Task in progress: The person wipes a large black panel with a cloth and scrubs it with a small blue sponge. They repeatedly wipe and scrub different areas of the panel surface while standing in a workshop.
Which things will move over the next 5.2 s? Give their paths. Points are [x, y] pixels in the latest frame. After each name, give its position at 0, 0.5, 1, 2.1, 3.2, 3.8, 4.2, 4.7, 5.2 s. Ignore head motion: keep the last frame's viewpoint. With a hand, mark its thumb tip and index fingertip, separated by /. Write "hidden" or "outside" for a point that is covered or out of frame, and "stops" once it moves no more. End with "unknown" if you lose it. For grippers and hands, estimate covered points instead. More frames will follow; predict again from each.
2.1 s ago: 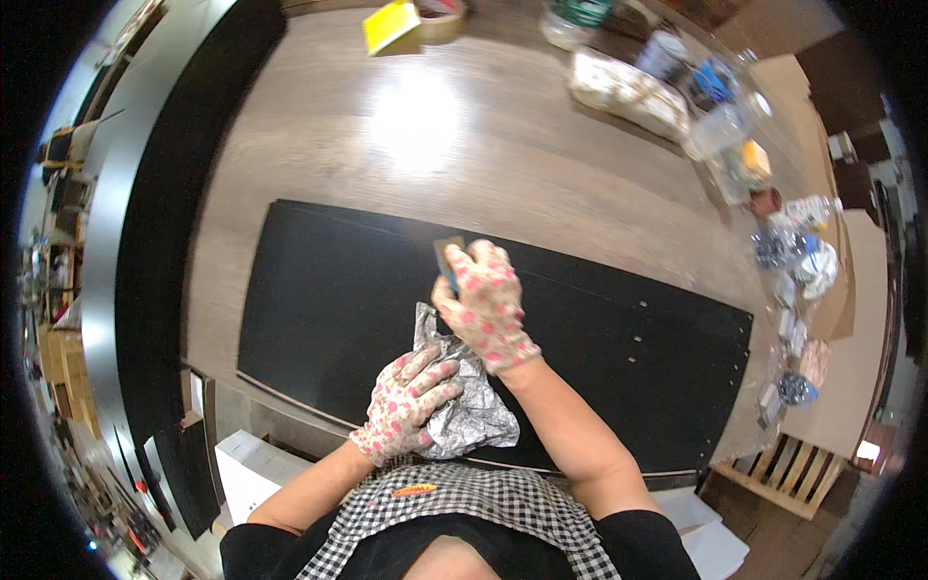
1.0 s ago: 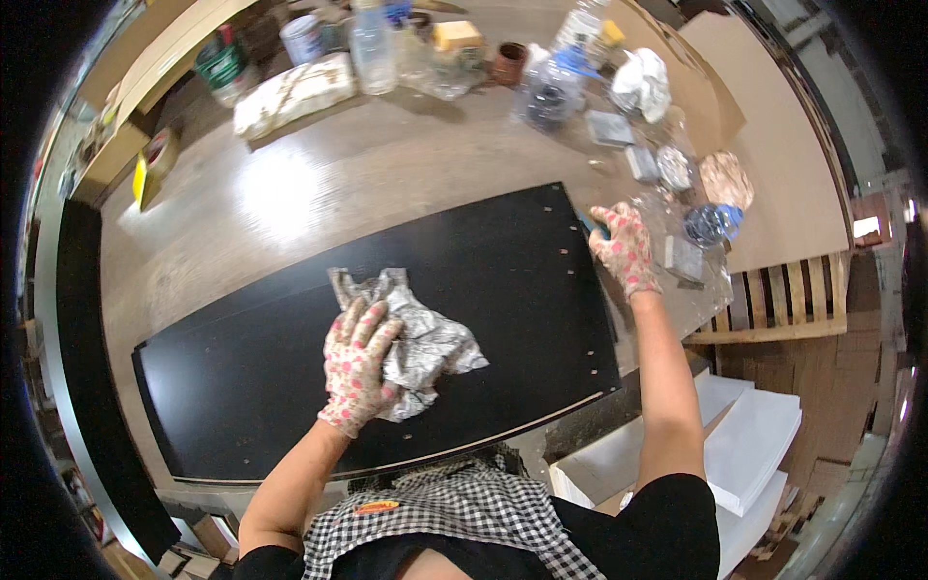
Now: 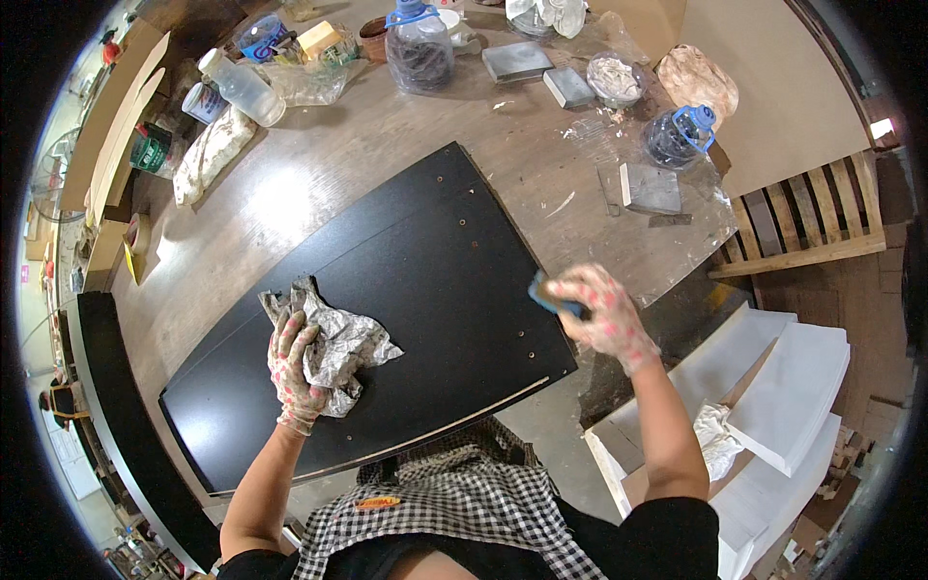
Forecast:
crumpled grey-white cloth: [339, 342] [338, 342] [336, 336] [349, 329] [188, 372] [188, 384] [191, 385] [205, 383] [222, 379]
small blue sanding sponge: [552, 294] [601, 381] [594, 378] [565, 361] [458, 402] [601, 312] [318, 462] [280, 462] [256, 464]
left hand: [332, 372]/[312, 325] [327, 370]/[310, 321] [324, 375]/[307, 315] [324, 352]/[326, 311] [189, 390]/[176, 374] [189, 405]/[177, 394] [190, 405]/[178, 394] [202, 401]/[188, 385] [220, 398]/[216, 380]
right hand: [559, 302]/[546, 275] [600, 387]/[591, 367] [601, 400]/[611, 370] [567, 372]/[573, 343] [448, 415]/[454, 389] [586, 328]/[607, 299] [339, 468]/[317, 448] [294, 472]/[274, 450] [265, 475]/[237, 458]

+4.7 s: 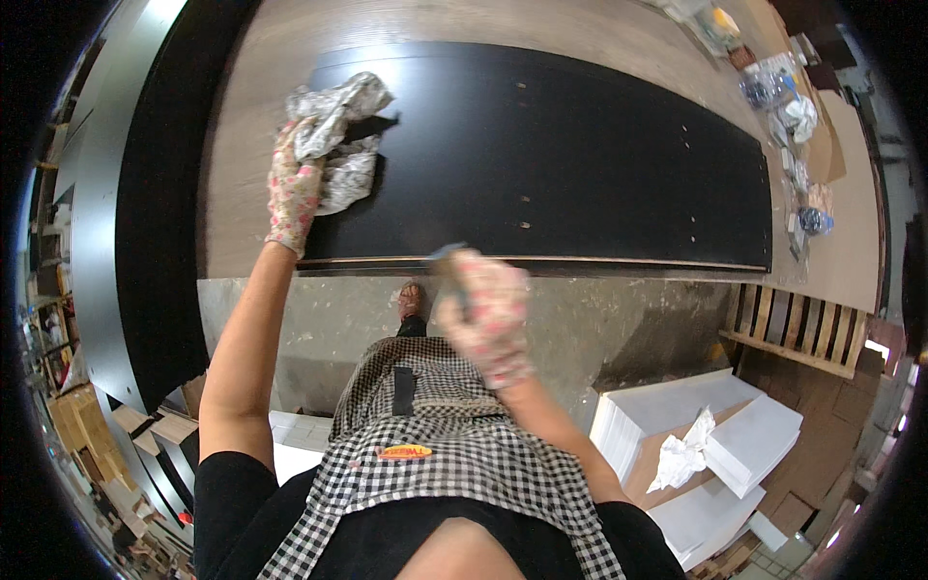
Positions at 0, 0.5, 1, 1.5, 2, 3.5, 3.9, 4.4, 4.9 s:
crumpled grey-white cloth: [339, 130] [373, 138] [262, 229] [384, 357] [288, 244] [652, 201] [774, 262] [483, 94] [438, 95]
small blue sanding sponge: [452, 273] [408, 263] [383, 265] [396, 43] [396, 301] [759, 288] [780, 321] [771, 225] [778, 205]
left hand: [315, 150]/[306, 120] [347, 160]/[358, 136] [261, 252]/[264, 241] [383, 372]/[372, 350] [313, 273]/[303, 249] [640, 254]/[653, 206] [759, 275]/[772, 260] [499, 109]/[484, 86] [438, 127]/[420, 96]
right hand: [458, 295]/[468, 252] [395, 286]/[379, 242] [416, 280]/[385, 263] [399, 58]/[390, 39] [419, 305]/[394, 276] [765, 302]/[763, 281] [786, 329]/[784, 317] [776, 231]/[779, 224] [778, 204]/[788, 201]

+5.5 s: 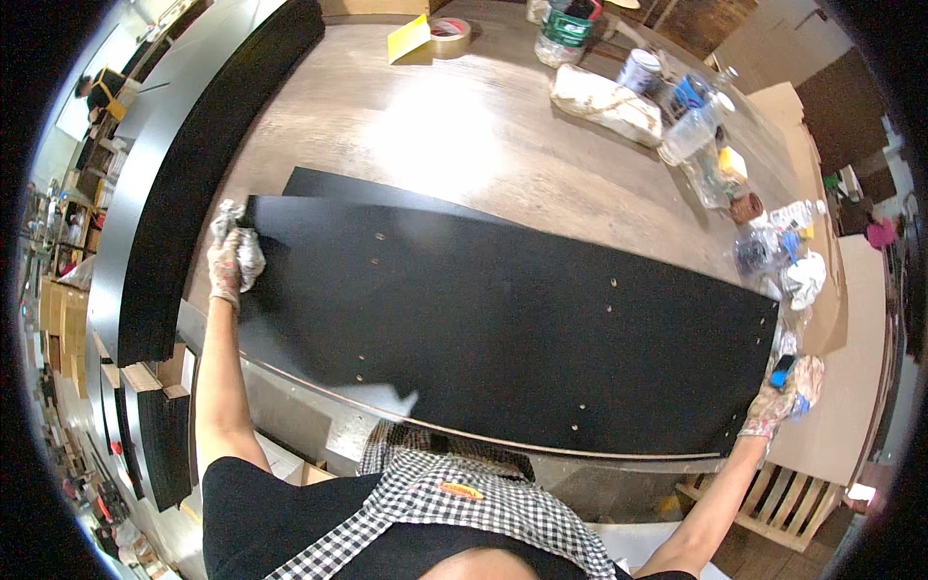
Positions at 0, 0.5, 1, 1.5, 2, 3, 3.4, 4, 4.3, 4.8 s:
crumpled grey-white cloth: [239, 244] [160, 222] [143, 358] [426, 364] [449, 393] [474, 371] [458, 375] [449, 421] [450, 392] [443, 388]
small blue sanding sponge: [783, 371] [800, 413] [766, 439] [611, 308] [297, 210] [259, 376] [301, 205] [311, 218] [451, 260] [567, 303]
large black panel: [508, 333] [481, 360] [474, 354] stops
left hand: [234, 230]/[238, 227] [145, 252]/[148, 225] [159, 339]/[150, 313] [408, 398]/[408, 372] [419, 423]/[433, 390] [449, 426]/[471, 394] [441, 427]/[455, 393] [420, 439]/[443, 405] [404, 438]/[433, 401] [396, 424]/[418, 396]
right hand: [790, 377]/[792, 363] [780, 423]/[778, 411] [766, 438]/[770, 424] [615, 326]/[611, 300] [312, 220]/[300, 203] [275, 383]/[259, 375] [312, 217]/[296, 203] [324, 239]/[315, 217] [448, 277]/[447, 247] [548, 309]/[558, 281]

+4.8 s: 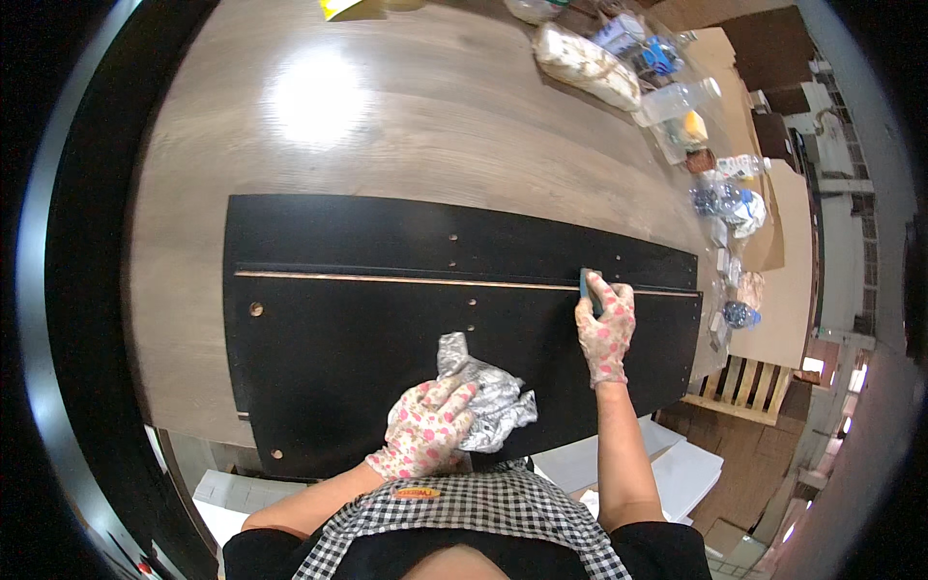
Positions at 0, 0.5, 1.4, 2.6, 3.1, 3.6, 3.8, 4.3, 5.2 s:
crumpled grey-white cloth: [484, 397] [455, 310] [435, 308] [338, 344] [363, 365] [480, 296] [601, 298] [609, 294] [592, 282]
small blue sanding sponge: [590, 289] [584, 293] [671, 293] [548, 278] [255, 264] [635, 283] [675, 285] [681, 353] [674, 407]
left hand: [452, 449]/[464, 415] [429, 359]/[437, 322] [447, 350]/[404, 301] [361, 384]/[320, 353] [368, 386]/[350, 372] [471, 342]/[480, 309] [569, 328]/[594, 284] [617, 327]/[591, 274] [599, 318]/[576, 256]
right hand: [571, 296]/[577, 268] [592, 306]/[597, 285] [669, 300]/[678, 288] [548, 294]/[549, 266] [281, 279]/[270, 259] [641, 297]/[635, 276] [676, 296]/[674, 277] [676, 366]/[688, 346] [664, 414]/[683, 397]

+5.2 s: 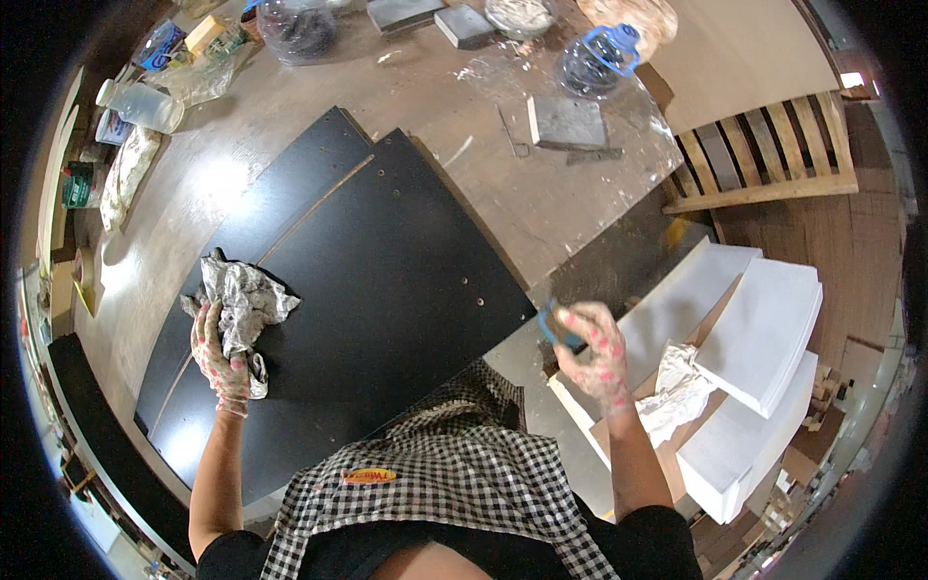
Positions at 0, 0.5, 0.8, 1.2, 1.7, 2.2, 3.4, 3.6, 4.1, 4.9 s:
crumpled grey-white cloth: [244, 302] [244, 298] [249, 285] [179, 370] [172, 370] [179, 386] [176, 405] [175, 406] [173, 412] [232, 322]
small blue sanding sponge: [558, 326] [532, 319] [455, 371] [332, 448] [295, 479] [296, 473] [234, 518] [238, 493] [275, 477] [419, 135]
left hand: [242, 348]/[213, 302] [232, 329]/[212, 295] [232, 327]/[217, 287] [177, 393]/[160, 369] [173, 398]/[157, 378] [177, 404]/[159, 385] [176, 416]/[159, 397] [173, 420]/[158, 402] [169, 431]/[156, 409] [245, 367]/[214, 327]
right hand: [554, 341]/[556, 305] [514, 347]/[543, 309] [462, 397]/[468, 371] [360, 453]/[346, 434] [320, 480]/[295, 470] [304, 483]/[289, 470] [248, 519]/[233, 516] [257, 502]/[236, 497] [292, 474]/[269, 470] [428, 154]/[436, 100]

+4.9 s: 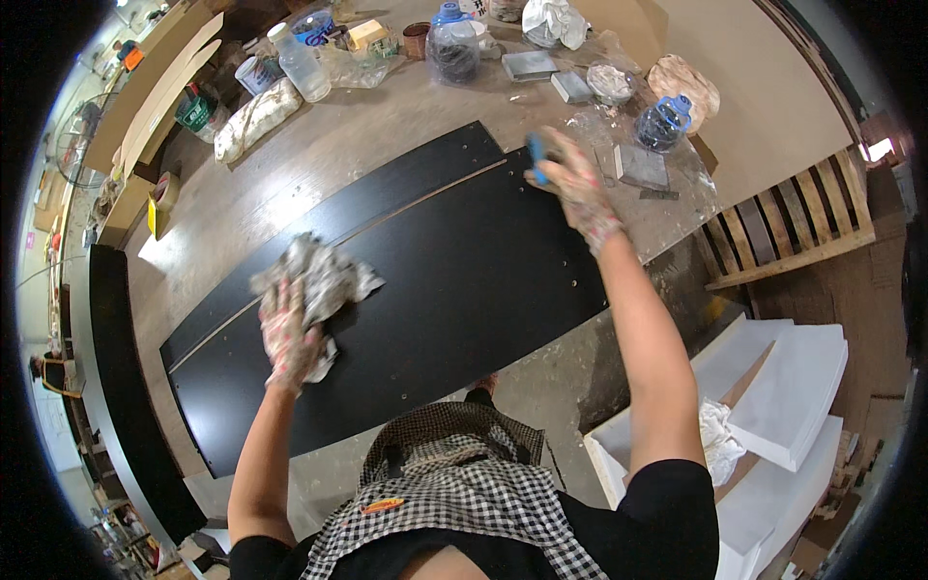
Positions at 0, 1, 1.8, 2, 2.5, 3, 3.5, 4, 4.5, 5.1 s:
crumpled grey-white cloth: [319, 281] [263, 412] [166, 381] [235, 332] [567, 224] [239, 389] [226, 467] [276, 502] [280, 508] [268, 569]
small blue sanding sponge: [538, 157] [551, 136] [564, 145] [556, 145] [646, 255] [495, 260] [341, 414] [419, 430] [464, 367] [272, 434]
large black panel: [394, 312] [394, 312] [394, 312] [394, 312] [394, 312] [394, 312] [341, 316] [374, 327] [395, 318] [272, 353]
left hand: [315, 328]/[299, 279] [275, 448]/[246, 418] [173, 390]/[160, 381] [243, 362]/[221, 331] [560, 268]/[567, 209] [263, 405]/[231, 385] [217, 470]/[204, 458] [260, 499]/[252, 484] [278, 495]/[274, 476] [251, 559]/[241, 548]
right hand: [545, 170]/[552, 136] [552, 133]/[557, 120] [565, 139]/[574, 123] [557, 143]/[567, 130] [654, 261]/[640, 239] [512, 267]/[490, 245] [343, 421]/[339, 389] [423, 443]/[416, 406] [472, 381]/[466, 346] [281, 458]/[260, 399]

